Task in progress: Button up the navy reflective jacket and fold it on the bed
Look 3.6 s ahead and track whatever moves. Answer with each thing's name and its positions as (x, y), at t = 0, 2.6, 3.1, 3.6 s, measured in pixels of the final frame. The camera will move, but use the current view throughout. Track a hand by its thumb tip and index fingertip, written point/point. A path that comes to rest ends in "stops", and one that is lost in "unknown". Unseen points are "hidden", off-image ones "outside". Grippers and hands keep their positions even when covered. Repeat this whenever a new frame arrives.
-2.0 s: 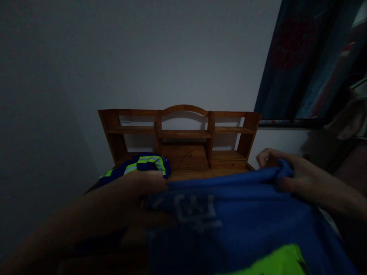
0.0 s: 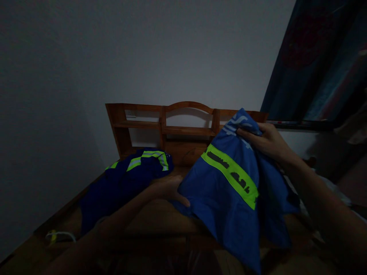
light blue shirt with green stripe and white lettering: (235, 183) (208, 214) (243, 194) (255, 205)
left hand: (201, 184)/(202, 175) (174, 201)/(184, 193) (230, 139)/(230, 139) (259, 165)/(261, 167)
right hand: (239, 132)/(237, 136) (230, 247)/(213, 227) (293, 223)/(274, 209) (307, 209)/(302, 205)

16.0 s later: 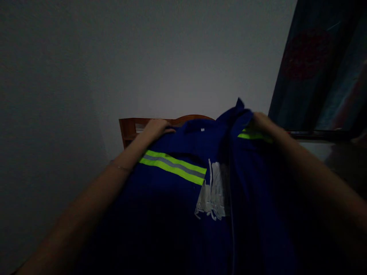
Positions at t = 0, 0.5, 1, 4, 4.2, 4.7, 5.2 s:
navy reflective jacket: (201, 202) (200, 213) (203, 211) (202, 224) stops
left hand: (174, 131)/(169, 128) (178, 170)/(179, 167) (194, 166)/(194, 167) (158, 239)/(156, 228) (182, 195)/(184, 194) (194, 190)/(195, 189) (196, 176)/(195, 177)

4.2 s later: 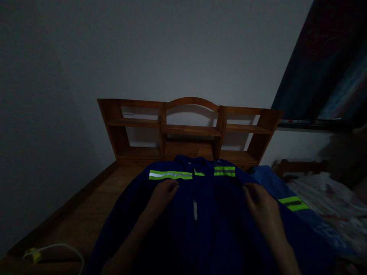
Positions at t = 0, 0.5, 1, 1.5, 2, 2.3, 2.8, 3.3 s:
left hand: (177, 187)/(179, 185) (190, 179)/(190, 178) (192, 166)/(191, 166) (192, 174)/(192, 175) (193, 173)/(192, 174) (193, 172)/(193, 172) (196, 175)/(196, 173) (196, 174)/(196, 174)
right hand: (246, 190)/(243, 187) (206, 178)/(202, 178) (205, 180)/(201, 176) (203, 180)/(199, 176) (202, 179)/(197, 173) (199, 173)/(197, 172) (201, 172)/(199, 172) (199, 175)/(199, 175)

